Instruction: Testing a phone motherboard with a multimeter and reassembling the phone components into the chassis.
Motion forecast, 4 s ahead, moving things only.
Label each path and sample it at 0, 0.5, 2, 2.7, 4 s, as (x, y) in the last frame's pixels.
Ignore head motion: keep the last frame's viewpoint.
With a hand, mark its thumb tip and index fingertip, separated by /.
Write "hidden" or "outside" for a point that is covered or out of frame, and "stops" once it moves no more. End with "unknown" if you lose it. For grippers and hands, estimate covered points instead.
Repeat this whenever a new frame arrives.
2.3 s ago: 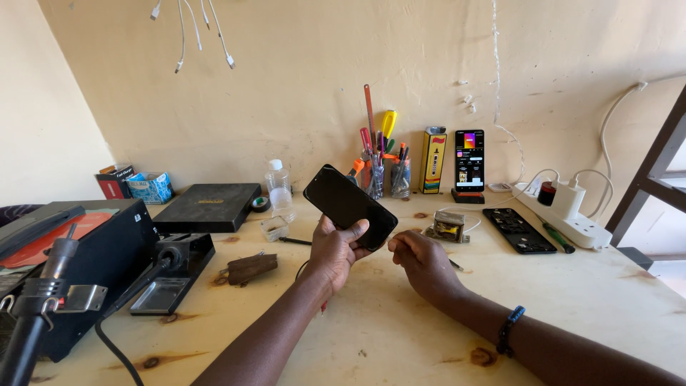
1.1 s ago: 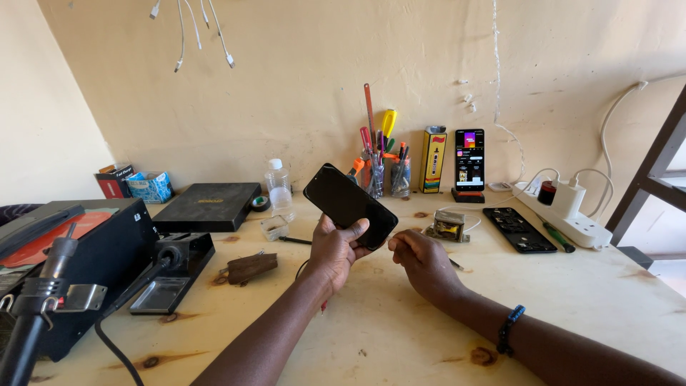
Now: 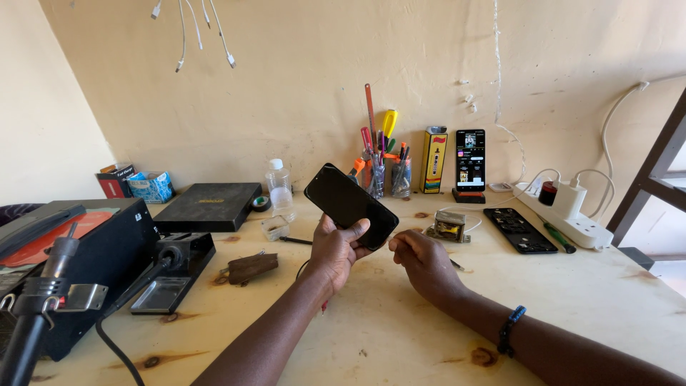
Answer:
black smartphone with dark screen: (350, 206) (352, 205) (350, 203) (324, 191) (358, 231)
left hand: (368, 219)/(354, 206) (368, 219)/(354, 206) (369, 216)/(355, 202) (344, 197)/(327, 188) (343, 196)/(370, 223)
right hand: (396, 244)/(391, 249) (396, 243)/(390, 248) (396, 243)/(392, 248) (397, 236)/(393, 243) (364, 237)/(352, 221)

